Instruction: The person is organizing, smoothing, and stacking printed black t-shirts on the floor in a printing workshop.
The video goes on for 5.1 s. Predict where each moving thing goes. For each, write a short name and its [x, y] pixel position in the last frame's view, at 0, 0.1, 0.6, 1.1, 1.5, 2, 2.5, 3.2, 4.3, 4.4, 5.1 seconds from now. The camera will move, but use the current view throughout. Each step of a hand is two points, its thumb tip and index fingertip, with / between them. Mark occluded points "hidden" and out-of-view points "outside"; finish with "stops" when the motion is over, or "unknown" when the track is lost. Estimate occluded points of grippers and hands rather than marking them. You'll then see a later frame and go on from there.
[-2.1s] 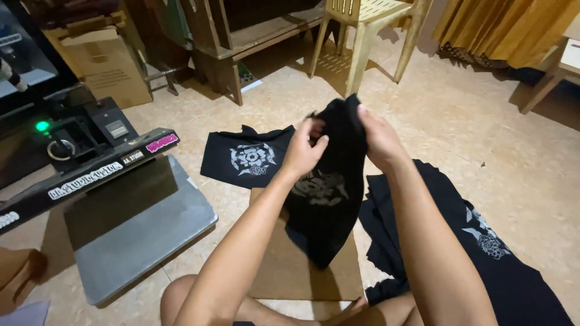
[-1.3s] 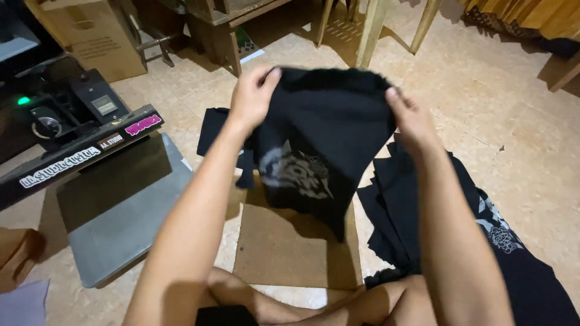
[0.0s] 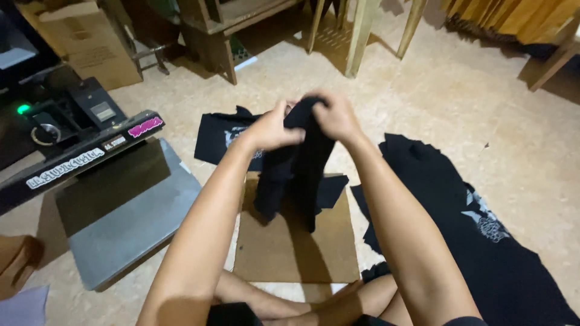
black t-shirt panel with white flower print: [295, 168] [309, 155] [312, 177] [325, 169] [319, 143] [317, 154] [327, 191] [299, 215] [286, 218] stops
left hand: [308, 137]/[298, 108] [297, 158]/[294, 136] [317, 117]/[315, 126] [287, 176]/[281, 173] [245, 87]/[251, 74] [241, 70]/[229, 95] [166, 97]/[175, 108] [232, 158]/[234, 160] [280, 200]/[270, 185] [281, 206]/[273, 192] [318, 305]/[307, 290]
right hand: [314, 103]/[303, 91] [325, 92]/[314, 84] [311, 150]/[316, 107] [357, 108]/[348, 95] [409, 96]/[400, 92] [419, 89]/[425, 100] [461, 86]/[468, 74] [324, 134]/[325, 134] [337, 201]/[349, 211] [341, 204]/[347, 209] [331, 221]/[334, 216]

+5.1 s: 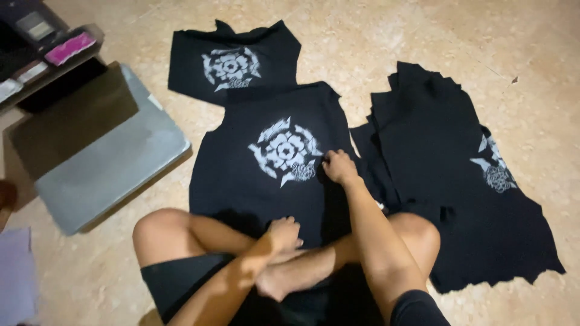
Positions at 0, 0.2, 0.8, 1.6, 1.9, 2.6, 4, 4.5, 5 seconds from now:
black t-shirt panel with white flower print: [276, 163] [278, 163] [275, 165] [278, 165] [283, 168] [280, 161] [283, 153] [281, 154] [285, 158]
left hand: [305, 247]/[295, 233] [307, 239]/[302, 229] [242, 223]/[242, 223] [244, 131]/[232, 124] [240, 111]/[229, 107] [287, 124]/[288, 108] [276, 114]/[270, 95] [275, 163]/[267, 142] [255, 182]/[232, 160]
right hand: [324, 164]/[328, 159] [313, 174]/[318, 168] [329, 179]/[342, 169] [342, 115]/[350, 116] [347, 105]/[347, 109] [295, 117]/[298, 109] [304, 91]/[321, 99] [299, 148]/[305, 131] [331, 168]/[351, 174]

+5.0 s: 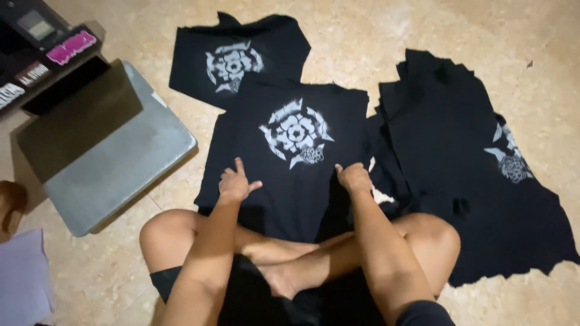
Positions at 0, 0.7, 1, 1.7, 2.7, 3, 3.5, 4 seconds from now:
black t-shirt panel with white flower print: [290, 156] [287, 150] [286, 152] [286, 138] [284, 130] [286, 132] [286, 129] [286, 134]
left hand: [260, 182]/[237, 160] [252, 208]/[243, 166] [259, 203]/[265, 172] [256, 184]/[254, 181] [249, 182]/[249, 172] [249, 184]/[247, 174] [248, 188]/[243, 190] [251, 201]/[245, 196]
right hand: [337, 165]/[358, 171] [350, 152]/[358, 151] [306, 206]/[314, 182] [340, 182]/[345, 175] [342, 171]/[339, 164] [335, 188]/[336, 175] [345, 181]/[348, 187] [325, 193]/[326, 183]

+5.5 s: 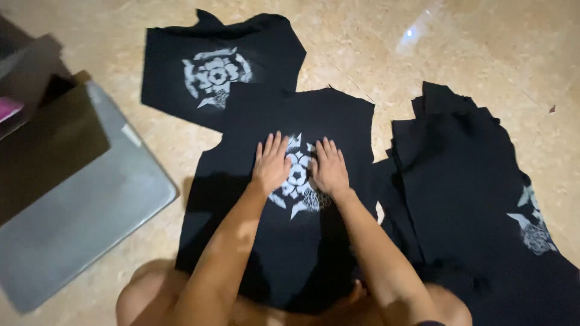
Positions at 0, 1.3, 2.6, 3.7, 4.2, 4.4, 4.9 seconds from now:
black t-shirt panel with white flower print: [285, 190] [288, 185] [287, 170] [285, 196] [288, 195] stops
left hand: [287, 157]/[287, 138] [295, 114]/[282, 98] [288, 112]/[277, 88] [278, 238]/[270, 199] [268, 231]/[266, 204] [269, 232]/[272, 201] [266, 230]/[272, 200]
right hand: [313, 160]/[317, 142] [311, 107]/[330, 108] [302, 108]/[308, 93] [317, 230]/[339, 191] [318, 227]/[325, 202] [314, 229]/[317, 205] [314, 235]/[311, 208]

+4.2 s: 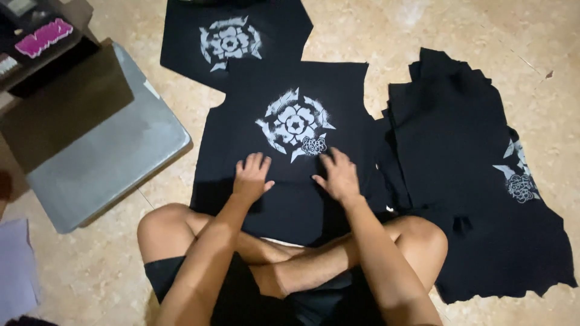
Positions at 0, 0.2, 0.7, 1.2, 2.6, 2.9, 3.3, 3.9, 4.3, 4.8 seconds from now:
black t-shirt panel with white flower print: [288, 149] [287, 149] [287, 147] [287, 125] [285, 144] stops
left hand: [271, 184]/[269, 158] [272, 185]/[274, 158] [269, 183]/[274, 157] [272, 167]/[274, 151] [279, 196]/[266, 178] [288, 176]/[282, 155] [264, 161]/[236, 148] [282, 160]/[275, 142] [262, 172]/[247, 156] [234, 157]/[226, 152]
right hand: [315, 178]/[321, 156] [312, 181]/[315, 160] [312, 187]/[309, 163] [330, 170]/[330, 143] [311, 198]/[323, 184] [301, 171]/[311, 148] [335, 155]/[357, 147] [305, 158]/[320, 139] [322, 157]/[345, 148] [293, 147]/[307, 133]

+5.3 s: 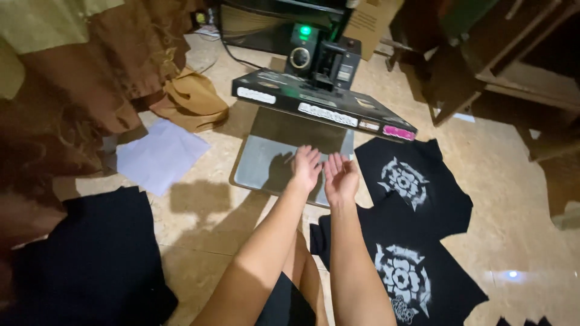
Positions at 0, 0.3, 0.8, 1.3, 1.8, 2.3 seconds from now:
left hand: [304, 145]/[309, 147] [298, 130]/[307, 134] [306, 123]/[314, 126] [314, 136]/[319, 139] [369, 153]/[367, 134] [384, 128]/[370, 109]
right hand: [348, 160]/[341, 156] [350, 145]/[333, 141] [355, 137]/[337, 134] [372, 150]/[353, 143] [390, 172]/[367, 165] [374, 152]/[354, 152]

